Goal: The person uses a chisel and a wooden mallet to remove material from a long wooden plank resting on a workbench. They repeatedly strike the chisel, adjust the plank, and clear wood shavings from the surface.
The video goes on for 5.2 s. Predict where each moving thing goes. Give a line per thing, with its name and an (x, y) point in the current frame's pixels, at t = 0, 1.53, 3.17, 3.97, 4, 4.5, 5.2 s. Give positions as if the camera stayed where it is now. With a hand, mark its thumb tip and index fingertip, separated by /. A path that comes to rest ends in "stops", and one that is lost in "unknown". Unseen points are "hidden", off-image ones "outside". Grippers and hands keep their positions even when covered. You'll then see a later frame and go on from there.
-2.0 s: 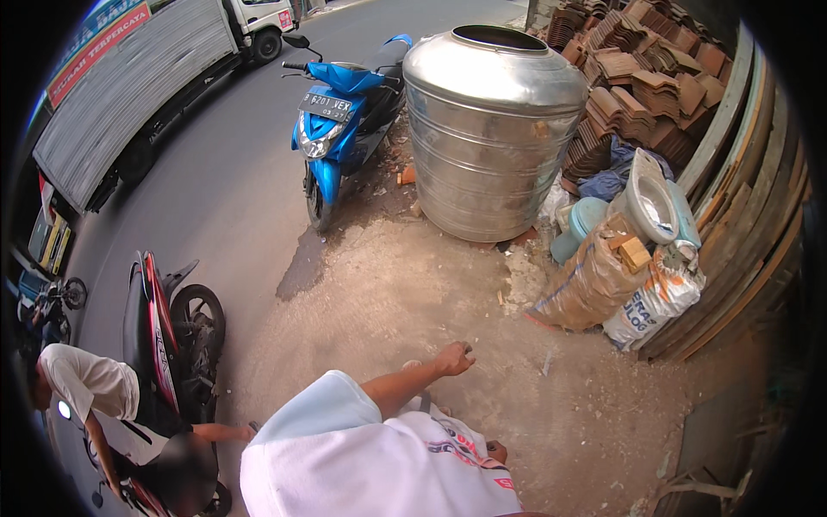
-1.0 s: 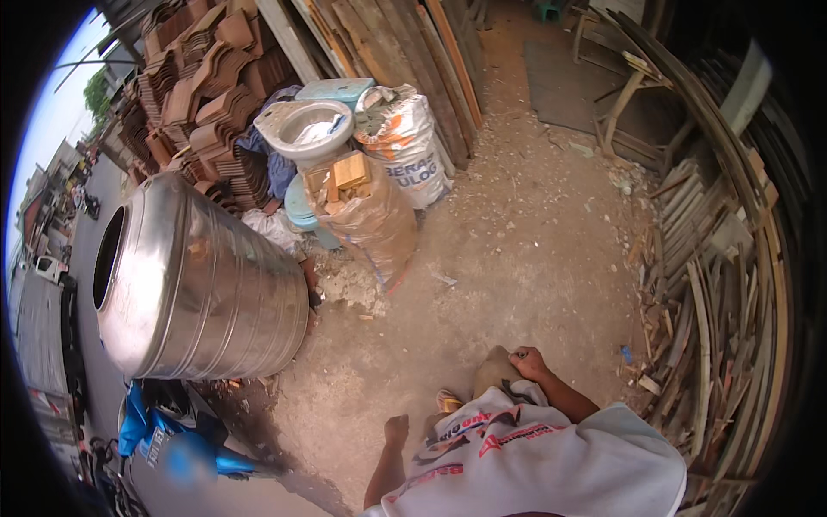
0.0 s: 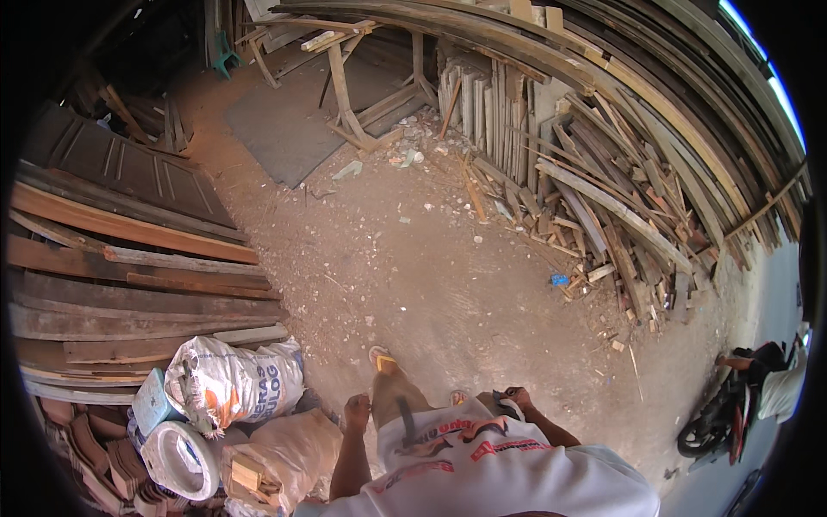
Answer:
claw hammer with black pipe handle: (504, 402) (377, 188) hidden hidden hidden hidden hidden
left hand: (365, 395)/(366, 395) (279, 221)/(281, 233) (296, 33)/(300, 43) (300, 18)/(308, 23) (299, 17)/(308, 21) (304, 21)/(317, 21) (307, 22)/(317, 26)
right hand: (496, 397)/(502, 401) (371, 194)/(372, 194) (299, 101)/(300, 104) (320, 86)/(322, 89) (322, 85)/(323, 88) (327, 79)/(328, 82) (330, 76)/(331, 80)

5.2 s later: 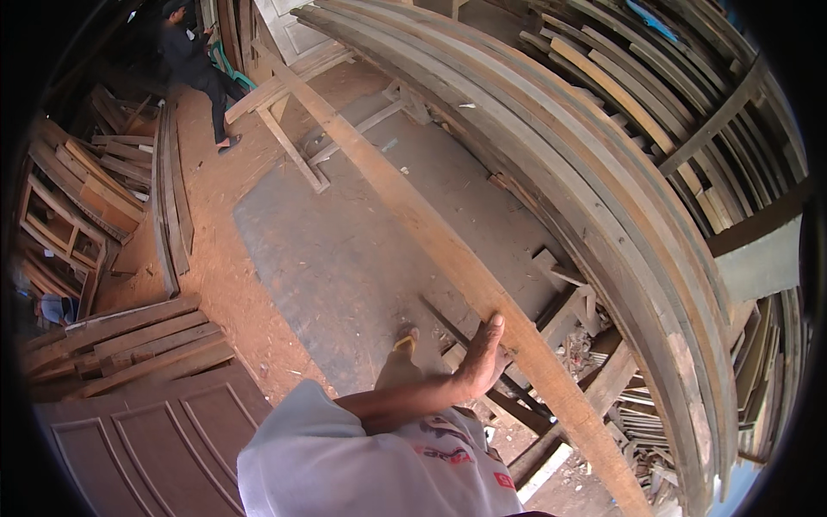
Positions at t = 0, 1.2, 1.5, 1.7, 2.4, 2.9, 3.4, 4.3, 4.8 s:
long light-brown wooden plank: (381, 177) (378, 167) (479, 232) (521, 277) (524, 276) (489, 278) (429, 216) (429, 216) (433, 244)
claw hammer with black pipe handle: hidden hidden hidden (481, 456) (440, 455) (442, 451) (453, 439) (459, 384) (425, 343)
left hand: (494, 317)/(513, 313) (514, 324)/(525, 317) (528, 295)/(531, 291) (533, 290)/(537, 292) (527, 290)/(525, 263) (501, 307)/(510, 282) (453, 348)/(459, 335) (323, 196)/(326, 207) (304, 100)/(313, 119)
right hand: (509, 424)/(509, 429) (513, 416)/(512, 424) (494, 439)/(492, 447) (477, 447)/(472, 454) (443, 446)/(438, 445) (443, 440)/(438, 443) (453, 424)/(451, 427) (483, 363)/(477, 369) (424, 328)/(422, 335)

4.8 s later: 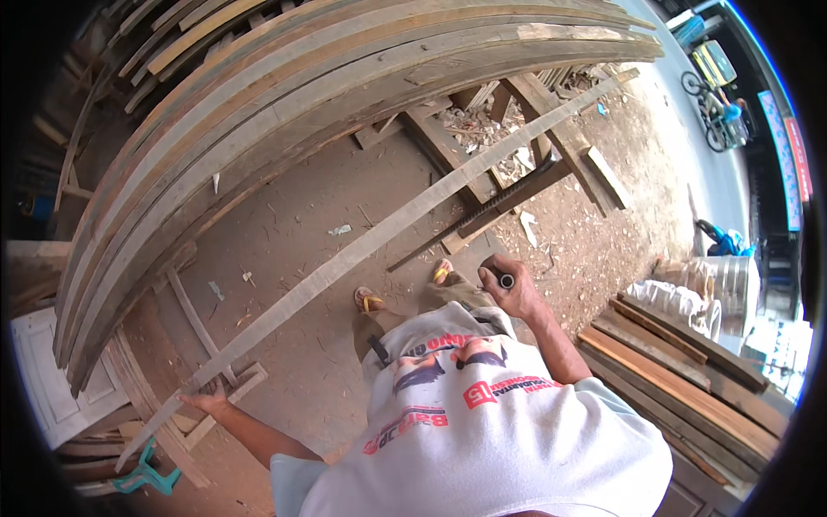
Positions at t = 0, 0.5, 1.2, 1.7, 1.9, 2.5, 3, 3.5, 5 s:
long light-brown wooden plank: (355, 253) (389, 241) (410, 229) (405, 218) stops
claw hammer with black pipe handle: (498, 274) (504, 281) (652, 154) (620, 124) (630, 127) (608, 116) (614, 107) (610, 115) (604, 124)
short whitish wooden block: (607, 177) (607, 177) (607, 177) (607, 177) (607, 177) (607, 177) (607, 177) (606, 181) (555, 152)
left hand: (176, 395)/(194, 382) (207, 367)/(212, 353) (281, 316)/(284, 288) (275, 331)/(286, 302) (354, 302)/(363, 294) (496, 291)/(480, 291) (621, 216)/(615, 187) (598, 209)/(591, 181) (548, 159)/(542, 164)
right hand: (483, 273)/(486, 276) (491, 278)/(494, 280) (729, 169)/(708, 139) (657, 95)/(643, 92) (670, 101)/(657, 98) (645, 73)/(631, 76) (630, 50)/(617, 60) (620, 60)/(607, 67) (574, 90)/(569, 89)

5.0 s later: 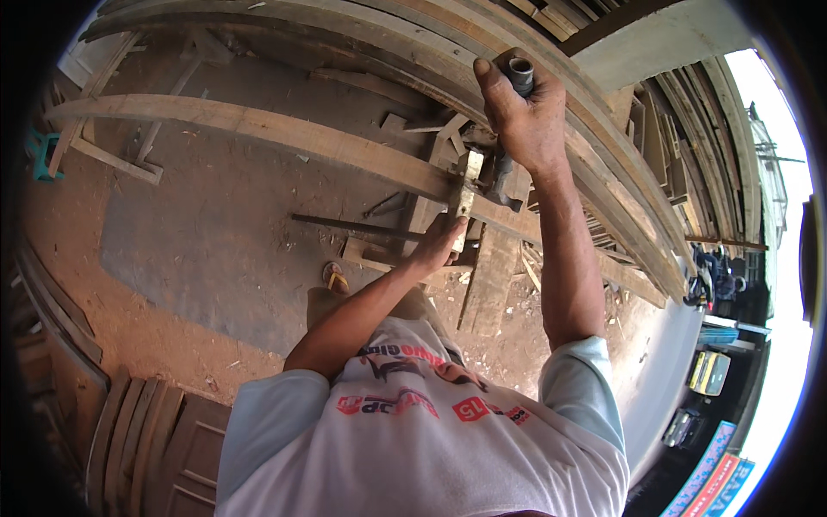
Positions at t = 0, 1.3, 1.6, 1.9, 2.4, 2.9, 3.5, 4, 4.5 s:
claw hammer with black pipe handle: (507, 155) (505, 75) (548, 149) (522, 88) (569, 179) (587, 239) (601, 276) (579, 240) (566, 233)
short whitish wooden block: (464, 200) (468, 200) (473, 193) (475, 201) (476, 191) (484, 198) (458, 202) (268, 208) (237, 210)
left hand: (461, 216)/(459, 226) (468, 217)/(450, 224) (467, 215)/(449, 227) (470, 215)/(456, 237) (462, 219)/(444, 229) (456, 207)/(449, 222) (437, 229)/(422, 224) (281, 206)/(280, 220) (259, 219)/(243, 228)
right hand: (477, 69)/(488, 88) (467, 52)/(469, 73) (535, 76)/(531, 93) (531, 58)/(531, 82) (630, 154)/(617, 162) (653, 260)/(644, 252) (639, 291)/(625, 277) (614, 236)/(588, 223) (603, 234)/(599, 224)

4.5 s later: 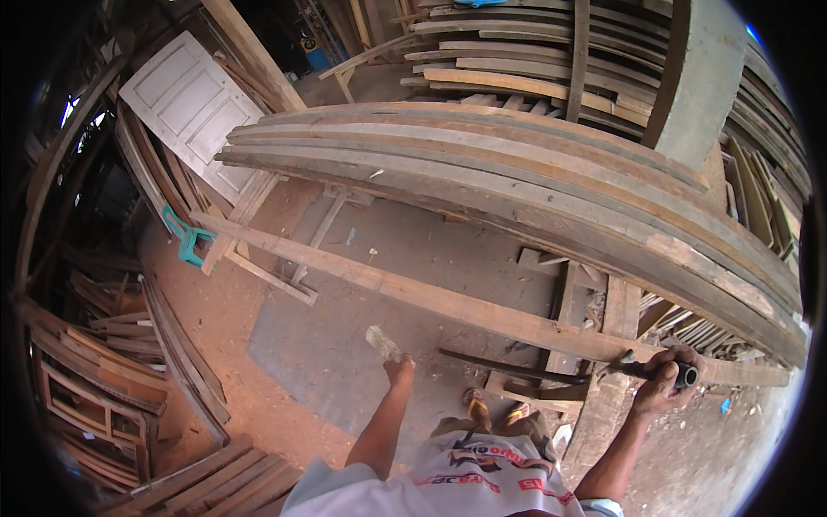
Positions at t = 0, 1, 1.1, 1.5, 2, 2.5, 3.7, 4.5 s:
claw hammer with black pipe handle: (643, 371) (603, 307) (588, 300) (581, 280) (584, 269) (591, 275) (548, 265) (452, 241)
short whitish wooden block: (385, 345) (370, 337) (382, 322) (393, 316) (426, 256) (424, 258) (434, 256) (429, 244)
left hand: (406, 353)/(391, 358) (394, 353)/(375, 352) (402, 342)/(381, 339) (412, 341)/(391, 331) (440, 283)/(415, 271) (437, 281)/(416, 273) (446, 281)/(425, 270) (444, 282)/(425, 269)
right hand: (674, 367)/(679, 351) (661, 279)/(630, 281) (649, 271)/(621, 276) (653, 225)/(624, 235) (646, 193)/(627, 211) (656, 196)/(640, 216) (559, 188)/(561, 213) (412, 257)/(439, 249)

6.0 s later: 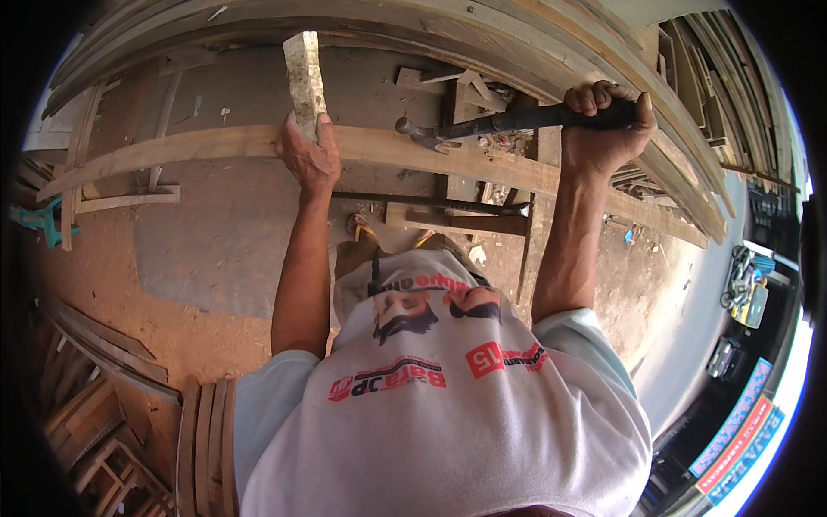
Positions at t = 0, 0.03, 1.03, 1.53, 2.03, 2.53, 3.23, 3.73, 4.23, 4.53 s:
claw hammer with black pipe handle: (517, 120) (522, 126) (540, 125) (499, 123) (454, 141) (379, 277) (346, 294) (240, 142) (281, 115) (187, 101)
short whitish wooden block: (306, 88) (307, 88) (311, 81) (323, 80) (320, 83) (355, 165) (278, 172) (187, 267) (116, 212) (109, 145)
left hand: (326, 119)/(297, 111) (327, 119)/(298, 111) (330, 112)/(301, 106) (336, 112)/(306, 103) (333, 115)/(304, 106) (342, 207)/(364, 182) (300, 215)/(293, 188) (199, 289)/(201, 279) (126, 226)/(128, 220) (109, 167)/(109, 158)
right hand: (643, 107)/(610, 97) (647, 109)/(612, 101) (624, 73)/(612, 100) (544, 55)/(549, 95) (587, 112)/(566, 129) (573, 298)/(537, 267) (376, 296)/(391, 274) (259, 88)/(271, 101) (298, 23)/(320, 40) (174, 51)/(210, 49)

